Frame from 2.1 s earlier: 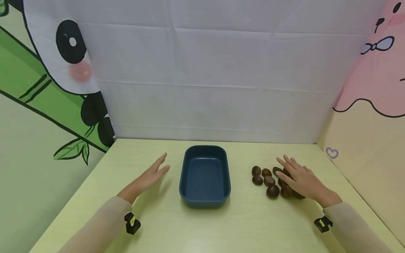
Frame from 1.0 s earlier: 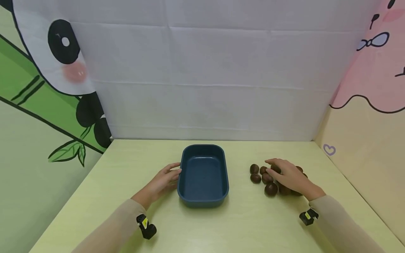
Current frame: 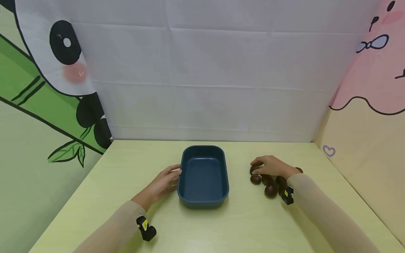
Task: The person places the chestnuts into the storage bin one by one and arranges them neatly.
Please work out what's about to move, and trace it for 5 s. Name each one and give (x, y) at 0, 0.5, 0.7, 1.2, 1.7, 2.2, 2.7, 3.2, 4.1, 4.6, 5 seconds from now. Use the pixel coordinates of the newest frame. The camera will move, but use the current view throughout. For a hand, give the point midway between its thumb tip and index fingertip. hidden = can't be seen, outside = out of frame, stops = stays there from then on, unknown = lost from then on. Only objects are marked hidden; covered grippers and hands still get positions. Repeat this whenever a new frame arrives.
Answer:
brown chestnut: (254, 169) (253, 165) (247, 157) (216, 144) (197, 148) (194, 159) stops
right hand: (245, 167) (244, 164) (239, 157) (208, 145) (188, 148) (188, 157) (188, 157) (194, 148) (240, 169) (247, 178) (247, 179)

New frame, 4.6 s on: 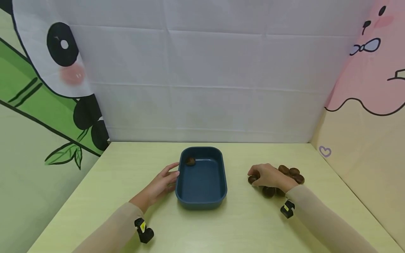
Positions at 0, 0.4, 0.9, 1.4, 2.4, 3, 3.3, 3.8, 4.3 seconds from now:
brown chestnut: (252, 180) (253, 180) (248, 169) (220, 155) (192, 165) (190, 167) stops
right hand: (244, 179) (244, 180) (240, 169) (211, 156) (184, 165) (184, 167) (184, 165) (192, 156) (220, 159)

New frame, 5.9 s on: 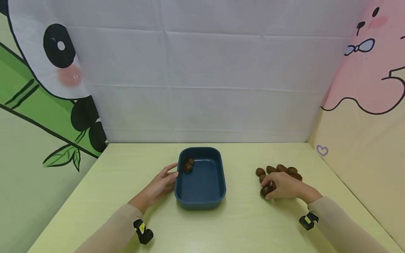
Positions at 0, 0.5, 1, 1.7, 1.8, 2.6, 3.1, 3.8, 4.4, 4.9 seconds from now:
large dark brown chestnut: (266, 190) (258, 180) (228, 165) (190, 166) (188, 167) (189, 173) stops
right hand: (257, 191) (250, 179) (219, 166) (182, 167) (181, 168) (181, 172) (182, 169) (201, 166) (243, 171) (256, 181)

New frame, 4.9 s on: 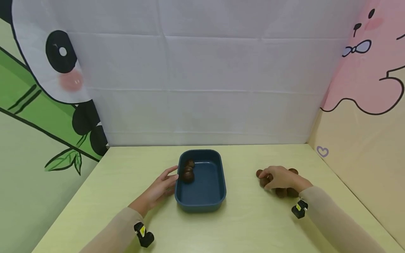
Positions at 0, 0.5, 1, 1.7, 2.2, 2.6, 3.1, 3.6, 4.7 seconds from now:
brown chestnut: (264, 182) (263, 179) (241, 167) (195, 175) (188, 183) (186, 189) (186, 192) (186, 188) (186, 187)
right hand: (256, 183) (254, 181) (232, 169) (189, 177) (182, 184) (181, 184) (181, 188) (180, 186) (233, 161)

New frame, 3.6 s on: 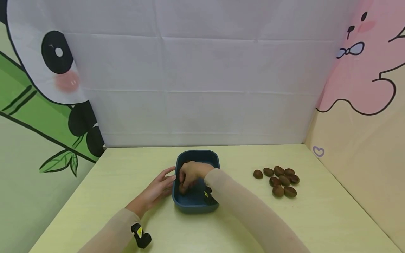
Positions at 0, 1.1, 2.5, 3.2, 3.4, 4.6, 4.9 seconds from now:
brown chestnut: (258, 174) (258, 174) (252, 169) (217, 171) (206, 180) (185, 198) (184, 199)
right hand: (177, 186) (230, 161) (244, 171) (210, 173) (199, 181) (178, 199) (179, 196)

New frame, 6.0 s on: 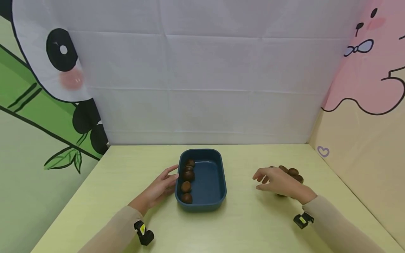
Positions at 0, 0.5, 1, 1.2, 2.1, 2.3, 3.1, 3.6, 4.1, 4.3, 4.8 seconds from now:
brown chestnut: hidden (281, 190) (281, 190) (278, 186) (209, 150) (201, 150) (200, 160) stops
right hand: (249, 183) (272, 190) (271, 190) (268, 185) (200, 151) (193, 150) (193, 159) (195, 159) (195, 154) (195, 151) (210, 151)

